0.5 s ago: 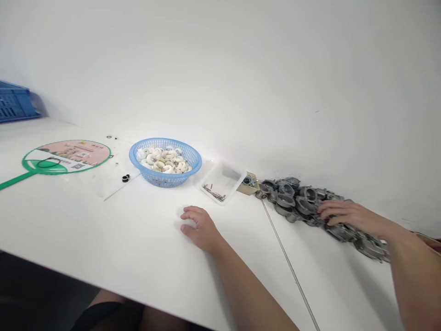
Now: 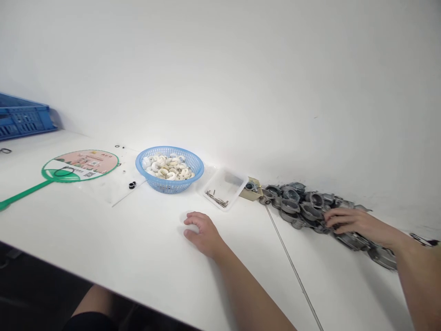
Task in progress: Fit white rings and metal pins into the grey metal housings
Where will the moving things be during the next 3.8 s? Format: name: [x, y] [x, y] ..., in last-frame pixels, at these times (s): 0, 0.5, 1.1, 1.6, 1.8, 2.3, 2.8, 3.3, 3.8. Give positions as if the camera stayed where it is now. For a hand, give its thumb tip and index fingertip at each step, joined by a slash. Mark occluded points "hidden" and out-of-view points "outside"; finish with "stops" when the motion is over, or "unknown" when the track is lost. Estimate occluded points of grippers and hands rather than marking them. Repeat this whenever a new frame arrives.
right hand: [186, 232]/[184, 224] [188, 229]/[185, 223] [191, 225]/[185, 220] [190, 223]/[184, 220] stops

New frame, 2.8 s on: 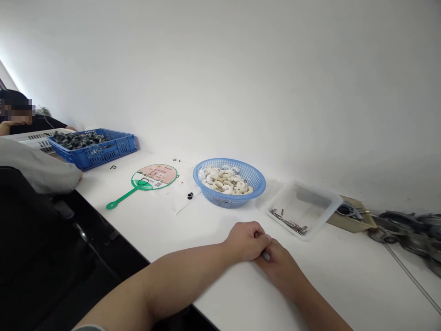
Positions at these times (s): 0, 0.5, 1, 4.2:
left hand: [268, 237]/[265, 241] [267, 237]/[264, 242] [258, 246]/[265, 242] unknown
right hand: [253, 249]/[247, 245] [253, 250]/[248, 248] [256, 252]/[251, 253] unknown

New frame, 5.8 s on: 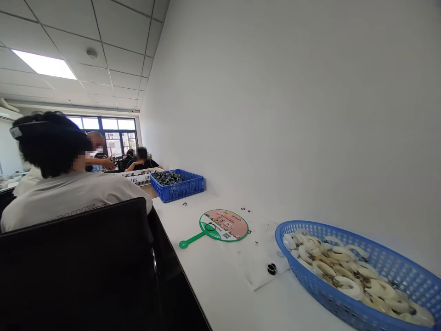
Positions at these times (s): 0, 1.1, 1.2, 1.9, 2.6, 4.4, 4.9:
grey metal housing: hidden hidden hidden hidden hidden [226, 217] outside

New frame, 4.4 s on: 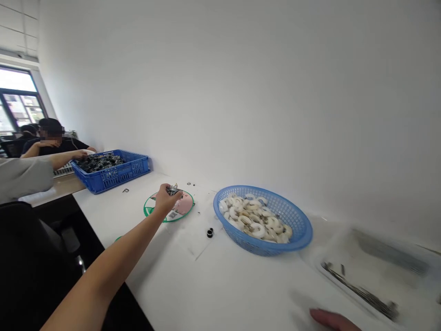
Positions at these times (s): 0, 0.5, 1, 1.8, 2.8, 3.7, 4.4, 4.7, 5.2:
grey metal housing: [172, 191] outside outside outside outside outside outside outside outside
white plastic ring: hidden hidden hidden hidden hidden hidden [246, 210] outside outside
left hand: [179, 194]/[170, 188] outside/[307, 325] outside/[345, 315] outside/[323, 315] outside/[331, 330] [244, 220]/[242, 214] [248, 213]/[245, 204] outside/[332, 319] outside

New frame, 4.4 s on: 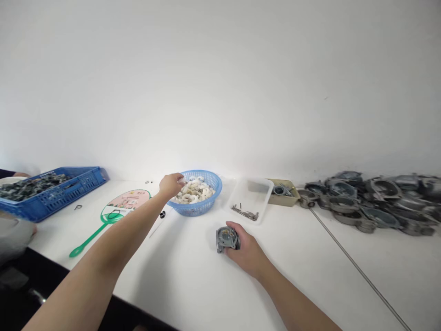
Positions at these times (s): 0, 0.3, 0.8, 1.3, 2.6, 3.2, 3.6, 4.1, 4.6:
white plastic ring: [182, 181] [209, 223] [219, 232] [217, 228] [219, 238] [221, 237] [221, 236] stops
left hand: [183, 182]/[182, 177] [210, 223]/[211, 217] [218, 239]/[221, 235] [215, 228]/[211, 215] [223, 244]/[224, 229] [224, 245]/[227, 232] [223, 243]/[226, 229] stops
right hand: [227, 246]/[225, 222] [224, 250]/[222, 224] [221, 248]/[220, 226] [223, 248]/[221, 224] [220, 248]/[221, 225] [220, 251]/[221, 224] [220, 249]/[223, 221] [219, 248]/[222, 220] [221, 245]/[226, 215]

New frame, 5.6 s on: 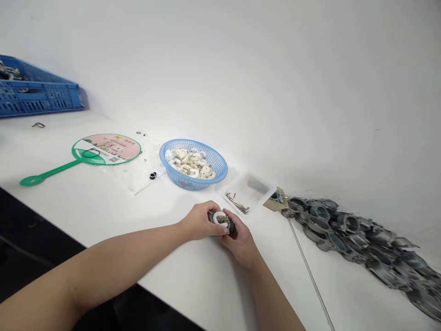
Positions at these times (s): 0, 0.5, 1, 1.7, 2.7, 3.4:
right hand: [219, 230]/[222, 209] [220, 235]/[225, 210] [243, 201]/[246, 192] [237, 201]/[235, 200] [260, 183]/[266, 179] [239, 221]/[253, 219]

